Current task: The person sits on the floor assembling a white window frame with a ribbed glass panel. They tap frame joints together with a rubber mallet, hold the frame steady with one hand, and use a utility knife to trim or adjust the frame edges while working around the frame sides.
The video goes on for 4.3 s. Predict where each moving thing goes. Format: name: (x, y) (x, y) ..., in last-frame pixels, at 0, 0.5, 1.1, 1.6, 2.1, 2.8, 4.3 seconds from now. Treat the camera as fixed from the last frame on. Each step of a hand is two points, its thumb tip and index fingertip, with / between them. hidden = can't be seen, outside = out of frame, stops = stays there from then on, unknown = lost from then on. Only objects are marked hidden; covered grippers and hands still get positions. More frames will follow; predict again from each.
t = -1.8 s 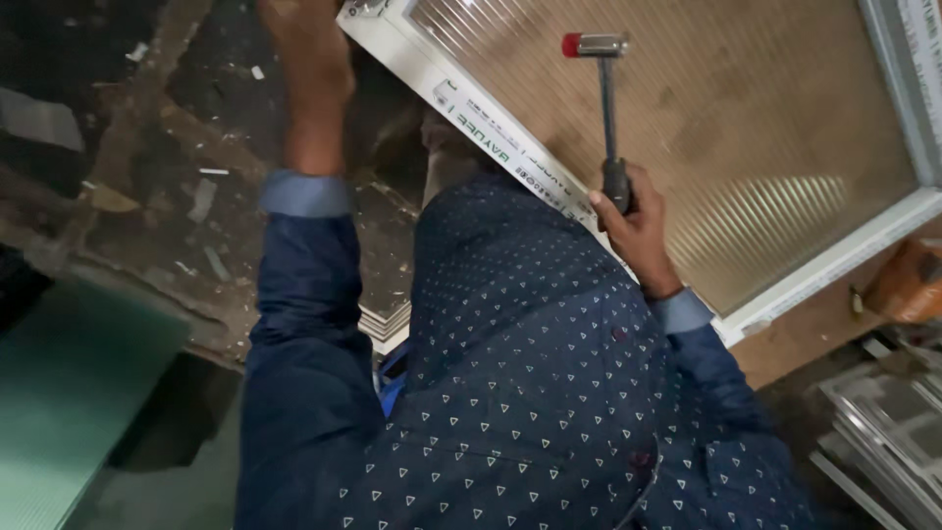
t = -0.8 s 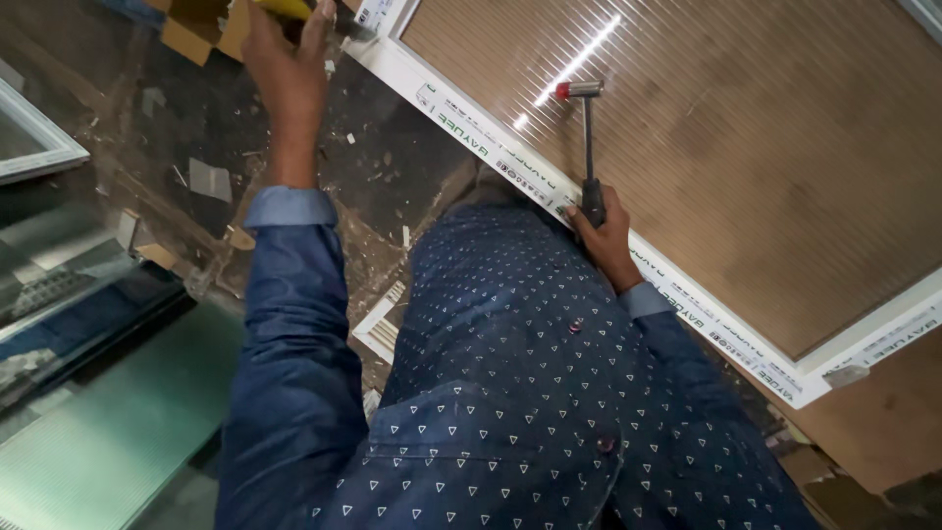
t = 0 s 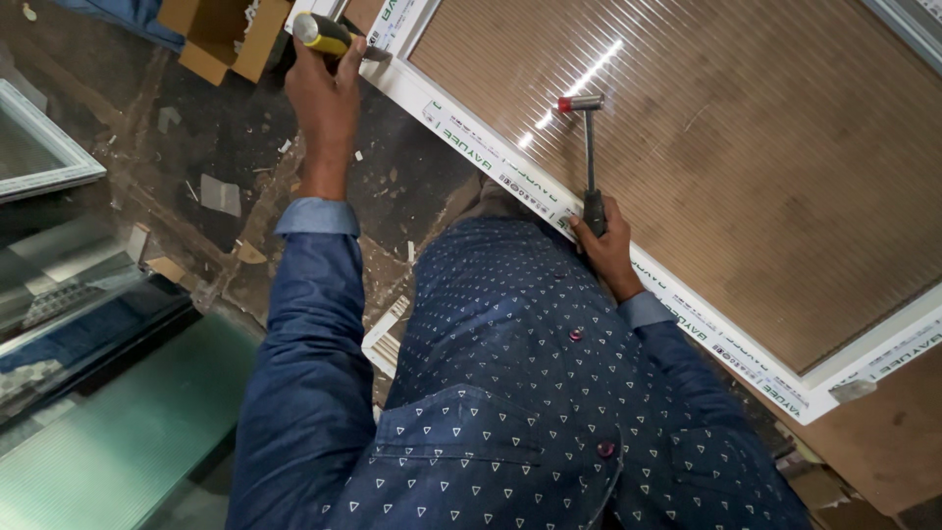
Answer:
red-tipped mallet with black grip: (590, 158) (590, 158) (524, 123) (414, 46) (432, 21) (503, 57) (435, 50)
chisel with yellow and black handle: (336, 40) (338, 40) (345, 24) (364, 26) (364, 31) (370, 46) (381, 35)
left hand: (361, 41)/(333, 36) (363, 44)/(336, 35) (370, 27)/(318, 2) (389, 26)/(339, 4) (391, 33)/(347, 14) (392, 44)/(360, 29) (406, 33)/(368, 18)
right hand: (572, 218)/(586, 199) (571, 217)/(582, 195) (546, 179)/(553, 151) (482, 113)/(488, 61) (497, 112)/(501, 61) (538, 132)/(547, 98) (504, 123)/(509, 69)

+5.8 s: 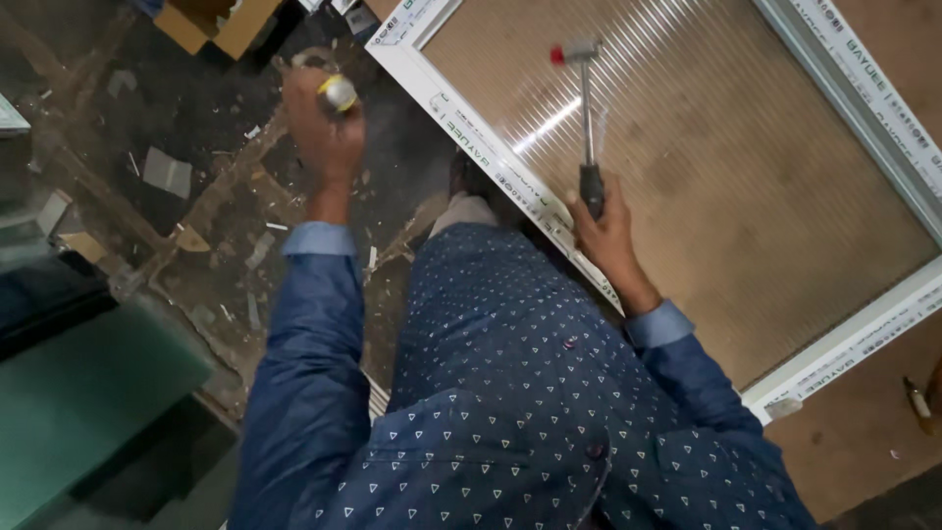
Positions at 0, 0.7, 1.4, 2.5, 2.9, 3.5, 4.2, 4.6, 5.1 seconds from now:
red-tipped mallet with black grip: (587, 121) (633, 214) (654, 246) (662, 260) (668, 266) (663, 271) (649, 242) (624, 214) (662, 230)
chisel with yellow and black handle: (334, 94) (463, 105) (578, 185) (574, 163) (556, 167) (551, 183) (534, 141) (532, 120) (562, 134)
left hand: (353, 89)/(332, 71) (460, 117)/(466, 86) (584, 196)/(621, 169) (584, 174)/(606, 141) (569, 178)/(602, 147) (558, 195)/(589, 170) (550, 155)/(569, 126) (539, 124)/(558, 100) (568, 145)/(596, 115)
right hand: (569, 199)/(584, 179) (589, 257)/(606, 255) (611, 279)/(623, 281) (617, 292)/(629, 293) (621, 302)/(633, 300) (618, 306)/(631, 302) (609, 282)/(620, 274) (598, 257)/(603, 252) (632, 280)/(635, 274)

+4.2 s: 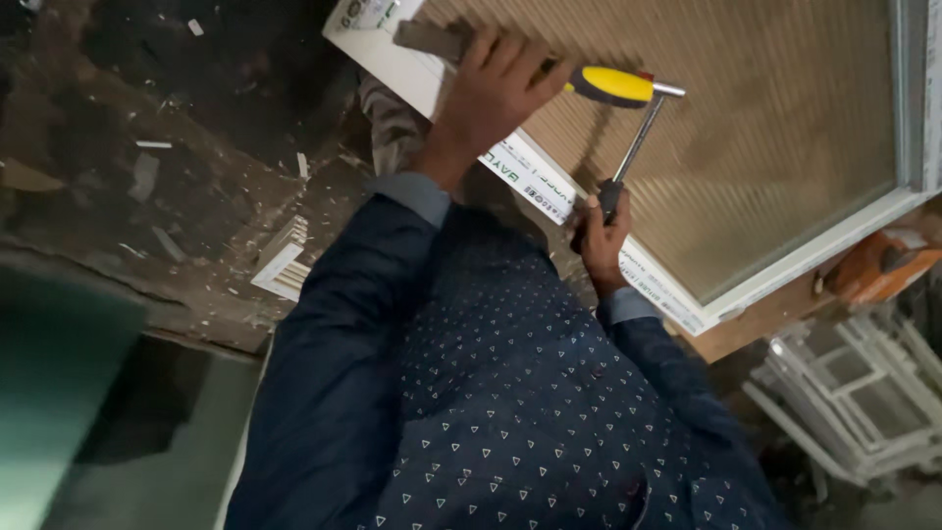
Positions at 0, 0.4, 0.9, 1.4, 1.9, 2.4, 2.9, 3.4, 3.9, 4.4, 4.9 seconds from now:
red-tipped mallet with black grip: (633, 152) (613, 124) (647, 137) (652, 152) (636, 150) (635, 145) (634, 145) (633, 145) (630, 144) (625, 133) (618, 137)
chisel with yellow and black handle: (530, 63) (529, 34) (566, 53) (566, 52) (560, 30) (553, 25) (550, 27) (546, 32) (543, 30) (534, 24) (520, 32)
left hand: (548, 80)/(578, 48) (536, 38)/(566, 10) (571, 66)/(613, 35) (576, 68)/(600, 27) (545, 50)/(580, 5) (537, 39)/outside (535, 38)/(569, 1) (533, 41)/(567, 4) (528, 38)/(562, 7) (525, 27)/outside (517, 26)/(510, 17)
right hand: (591, 197)/(600, 185) (584, 176)/(586, 165) (614, 194)/(615, 182) (622, 203)/(620, 192) (606, 204)/(607, 192) (601, 202)/(602, 188) (601, 202)/(601, 192) (601, 202)/(600, 190) (600, 201)/(599, 188) (596, 192)/(593, 179) (597, 188)/(590, 177)

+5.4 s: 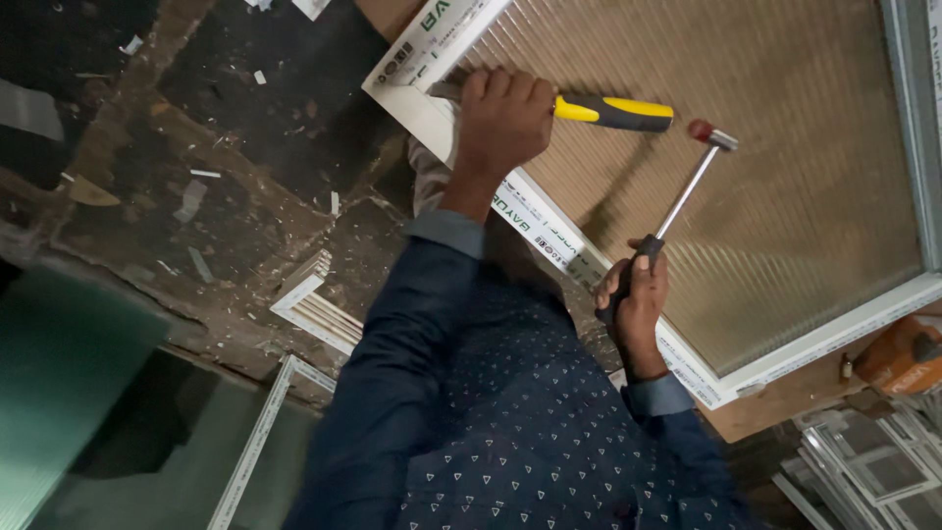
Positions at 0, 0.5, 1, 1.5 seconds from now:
red-tipped mallet with black grip: (676, 208) (714, 214) (709, 201) (689, 202)
chisel with yellow and black handle: (552, 105) (558, 107) (561, 114) (564, 124)
left hand: (546, 93)/(538, 92) (551, 101)/(542, 97) (558, 96)/(545, 102) (558, 111)/(550, 110)
right hand: (643, 257)/(630, 244) (664, 253)/(649, 241) (673, 248)/(659, 236) (658, 249)/(646, 240)

